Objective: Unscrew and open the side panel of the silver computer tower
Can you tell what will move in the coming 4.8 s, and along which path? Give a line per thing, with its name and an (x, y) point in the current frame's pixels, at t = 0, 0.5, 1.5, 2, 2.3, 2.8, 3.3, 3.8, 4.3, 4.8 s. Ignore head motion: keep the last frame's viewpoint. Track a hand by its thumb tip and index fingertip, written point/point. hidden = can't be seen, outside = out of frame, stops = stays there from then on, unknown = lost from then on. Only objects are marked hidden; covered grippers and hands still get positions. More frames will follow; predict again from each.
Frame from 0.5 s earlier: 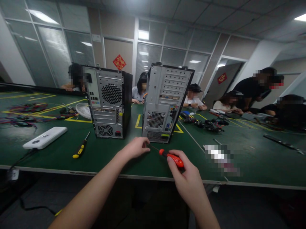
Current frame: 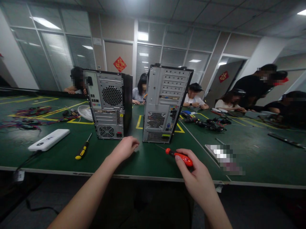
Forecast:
red and black screwdriver: (178, 156) (219, 154) (218, 150) (189, 157) (186, 137) (179, 132) (178, 132) (186, 156) (182, 156) (181, 155)
left hand: (137, 144)/(139, 146) (166, 157)/(168, 159) (152, 122)/(151, 126) (151, 125)/(147, 117) (150, 126)/(148, 120) (150, 126)/(149, 121) (147, 125)/(147, 121) (150, 131)/(148, 123) stops
right hand: (177, 156)/(175, 154) (218, 154)/(216, 150) (213, 156)/(222, 157) (187, 156)/(190, 157) (185, 139)/(182, 143) (179, 132)/(177, 136) (179, 133)/(176, 138) (185, 158)/(186, 155) (181, 158)/(182, 153) (180, 156)/(181, 153)

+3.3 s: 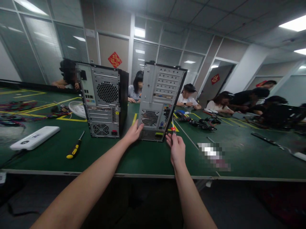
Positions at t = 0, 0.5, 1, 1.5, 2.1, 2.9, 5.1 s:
red and black screwdriver: (174, 131) (181, 154) (177, 154) (176, 153) stops
left hand: (143, 124)/(143, 119) (146, 129)/(144, 121) stops
right hand: (174, 132)/(171, 136) (180, 156)/(181, 152) (176, 155)/(177, 151) (175, 154)/(176, 151) (174, 153)/(175, 150) (174, 151)/(175, 152) (175, 151)/(179, 153)

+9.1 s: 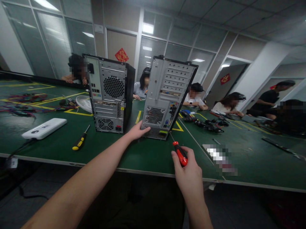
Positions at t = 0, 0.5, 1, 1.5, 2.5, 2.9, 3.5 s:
right hand: (174, 151)/(179, 149) (180, 149)/(183, 153) (177, 152)/(180, 155) (177, 153)/(179, 149) (177, 152)/(180, 152) (179, 151)/(183, 152) (177, 151)/(182, 153)

